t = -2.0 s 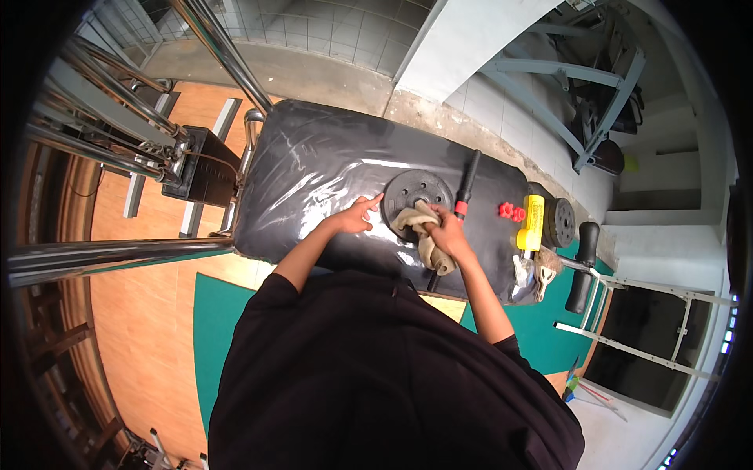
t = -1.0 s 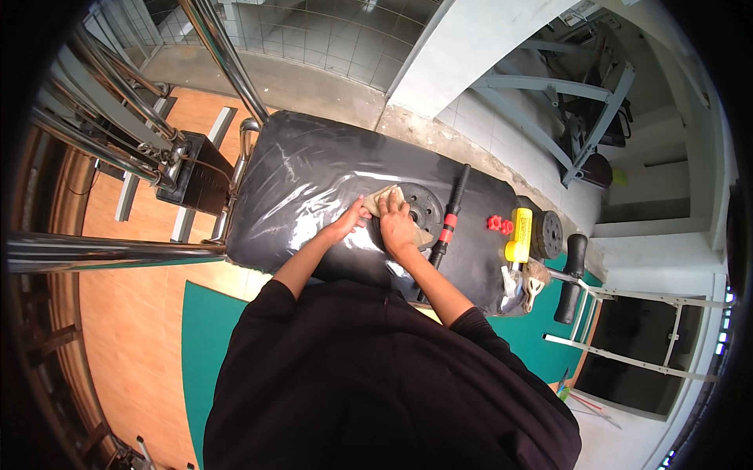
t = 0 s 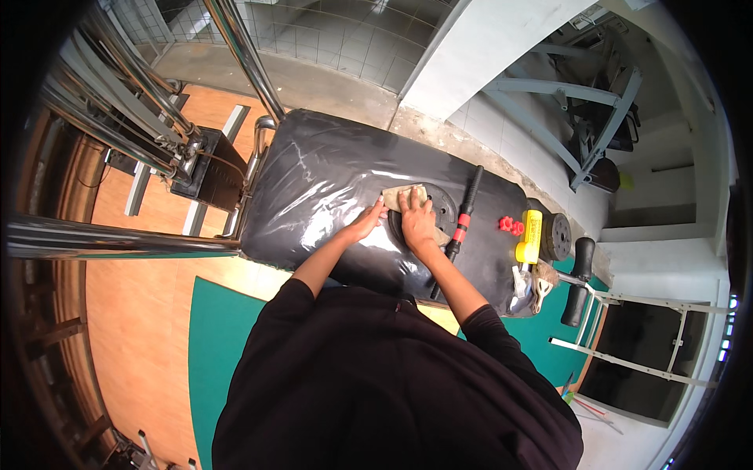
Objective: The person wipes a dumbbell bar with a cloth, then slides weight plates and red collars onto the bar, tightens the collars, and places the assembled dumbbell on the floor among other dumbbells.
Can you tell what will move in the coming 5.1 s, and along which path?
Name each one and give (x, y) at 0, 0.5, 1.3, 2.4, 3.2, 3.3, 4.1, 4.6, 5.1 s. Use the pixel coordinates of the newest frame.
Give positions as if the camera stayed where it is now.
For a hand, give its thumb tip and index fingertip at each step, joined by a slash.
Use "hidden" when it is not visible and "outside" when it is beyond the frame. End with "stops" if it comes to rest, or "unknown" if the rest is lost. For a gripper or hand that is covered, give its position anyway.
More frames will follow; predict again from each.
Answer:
black round weight plate: (426, 214) (426, 214) (427, 217) (436, 226) (459, 229) (456, 228) (456, 225) (457, 234) (460, 234)
beige cloth: (407, 203) (393, 250) (397, 261) (391, 276) (450, 230) (452, 228) (449, 205) (454, 195) (449, 204)
left hand: (382, 196)/(385, 208) (387, 215)/(388, 209) (400, 210)/(380, 210) (409, 210)/(389, 198) (435, 232)/(432, 214) (433, 232)/(430, 215) (434, 232)/(435, 209) (414, 238)/(412, 219) (433, 235)/(433, 212)
right hand: (409, 213)/(401, 192) (395, 264)/(388, 241) (398, 264)/(393, 239) (395, 278)/(388, 274) (454, 222)/(455, 217) (450, 231)/(455, 219) (447, 211)/(451, 199) (460, 194)/(455, 190) (448, 211)/(451, 196)

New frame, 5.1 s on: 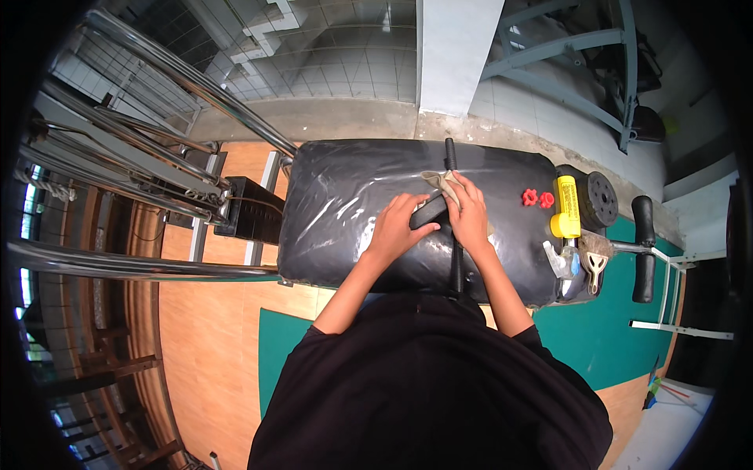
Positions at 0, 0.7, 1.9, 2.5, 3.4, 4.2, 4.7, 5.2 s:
black round weight plate: (428, 211) (442, 225) (426, 211) (440, 201) (417, 194) (393, 209) stops
beige cloth: (446, 189) (462, 204) (430, 191) (456, 168) (498, 225) (498, 232) stops
black dumbbell bar with red grip: (454, 214) (454, 214) (454, 214) (454, 214) (454, 214) (498, 209) (518, 219) (524, 220)
left hand: (432, 224)/(426, 201) (435, 242)/(440, 218) (432, 218)/(423, 200) (434, 230)/(429, 198) (404, 215)/(392, 191) (379, 233)/(374, 236) stops
right hand: (446, 197)/(446, 181) (468, 207)/(467, 199) (435, 204)/(432, 188) (459, 176)/(458, 162) (490, 238)/(493, 218) (494, 244)/(508, 226) (516, 252)/(523, 233) (512, 246)/(518, 230)

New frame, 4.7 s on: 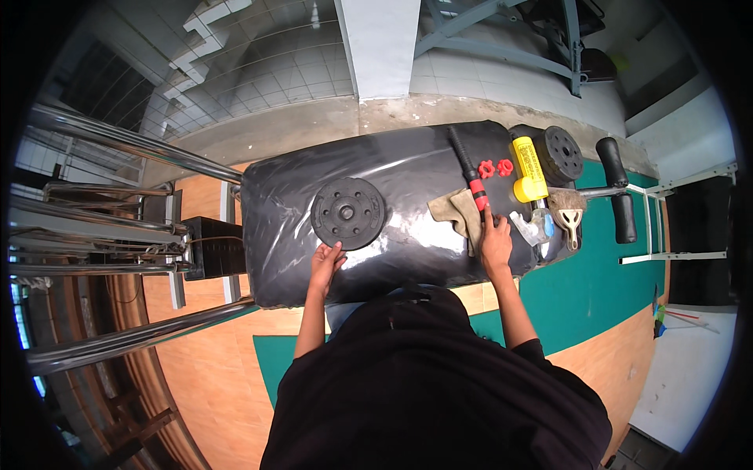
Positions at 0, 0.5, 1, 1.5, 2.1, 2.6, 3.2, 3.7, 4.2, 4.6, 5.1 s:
black round weight plate: (347, 213) (347, 212) (348, 216) (350, 235) (497, 138) (568, 157) (563, 152) (559, 153) (570, 150) stops
left hand: (338, 243)/(336, 245) (340, 239)/(338, 242) (343, 237)/(341, 244) (346, 259)/(349, 267) (479, 158)/(463, 173) (558, 169)/(546, 177) (548, 169)/(526, 173) (542, 172)/(520, 174) (475, 162)/(472, 164) (489, 261)/(472, 261) (476, 246)/(472, 263)
right hand: (484, 226)/(487, 206) (478, 222)/(481, 206) (371, 228)/(379, 231) (365, 247)/(381, 245) (500, 159)/(501, 167) (565, 178)/(569, 191) (561, 176)/(563, 189) (560, 176)/(561, 191) (562, 201)/(567, 205) (559, 230)/(568, 223) (549, 234)/(562, 223)

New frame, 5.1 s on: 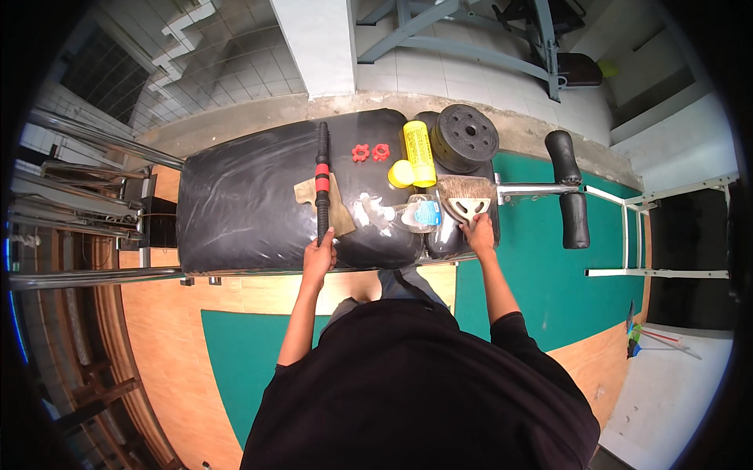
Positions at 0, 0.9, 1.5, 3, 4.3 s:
black dumbbell bar with red grip: (322, 177) (397, 179) (434, 180) (482, 207) (366, 149)
hand brush with cream handle: (467, 200) (436, 191) (515, 183) hidden (496, 171)
left hand: (331, 226)/(330, 244) (353, 200)/(320, 203) (351, 207)/(318, 207) (487, 178)/(472, 146) (268, 164)/(283, 160)
right hand: (460, 228)/(478, 217) (466, 219)/(469, 217) (513, 199)/(518, 216) (465, 212)/(485, 194) (496, 184)/(507, 199)

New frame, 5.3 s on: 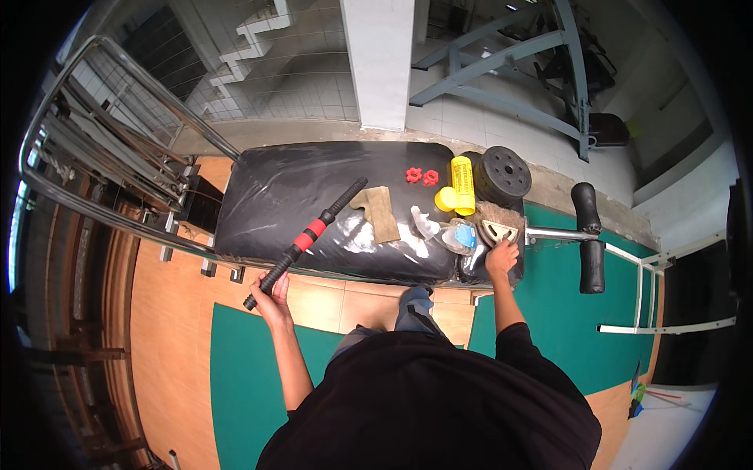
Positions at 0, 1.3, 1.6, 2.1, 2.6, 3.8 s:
beige cloth: (376, 210) (369, 202) (368, 200) (379, 188) (305, 159) (299, 149)
black dumbbell bar with red grip: (311, 234) (295, 218) (301, 203) (299, 187) (301, 188) (299, 175)
left hand: (252, 279)/(263, 273) (241, 234)/(252, 236) (262, 207)/(264, 227) (289, 207)/(285, 187) (289, 211)/(288, 187) (267, 187)/(269, 183)
right hand: (498, 249)/(505, 242) (374, 216)/(381, 195) (378, 216)/(386, 197) (387, 199)/(401, 195) (315, 178)/(315, 166) (313, 172)/(313, 157)

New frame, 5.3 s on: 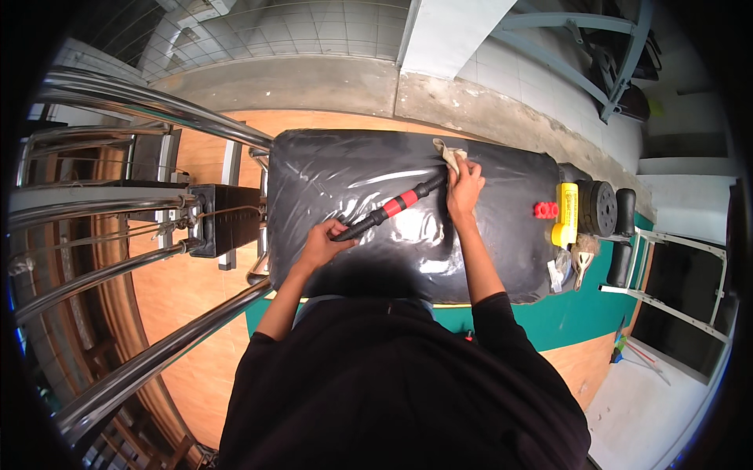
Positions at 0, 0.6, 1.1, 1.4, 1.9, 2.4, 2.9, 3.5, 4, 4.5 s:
beige cloth: (453, 160) (437, 173) (381, 205) (402, 169) (374, 215) (386, 244) (392, 203) (414, 221) (422, 243) (421, 244)
black dumbbell bar with red grip: (400, 203) (405, 196) (386, 183) (379, 191) (370, 169) (378, 170) (386, 172) (389, 173) stops
left hand: (358, 242)/(349, 236) (365, 233)/(359, 233) (351, 223)/(352, 229) (338, 229)/(351, 238) (343, 211)/(355, 226) (373, 220)/(385, 222) (385, 227)/(384, 222) (376, 230)/(370, 218) (389, 236)/(374, 224) (386, 237)/(373, 229)
right hand: (448, 172)/(452, 156) (437, 185)/(435, 166) (398, 214)/(377, 195) (411, 187)/(403, 165) (382, 217)/(372, 197) (398, 255)/(377, 243) (406, 219)/(386, 201) (412, 236)/(406, 226) (393, 228)/(396, 212) (393, 232)/(394, 218)

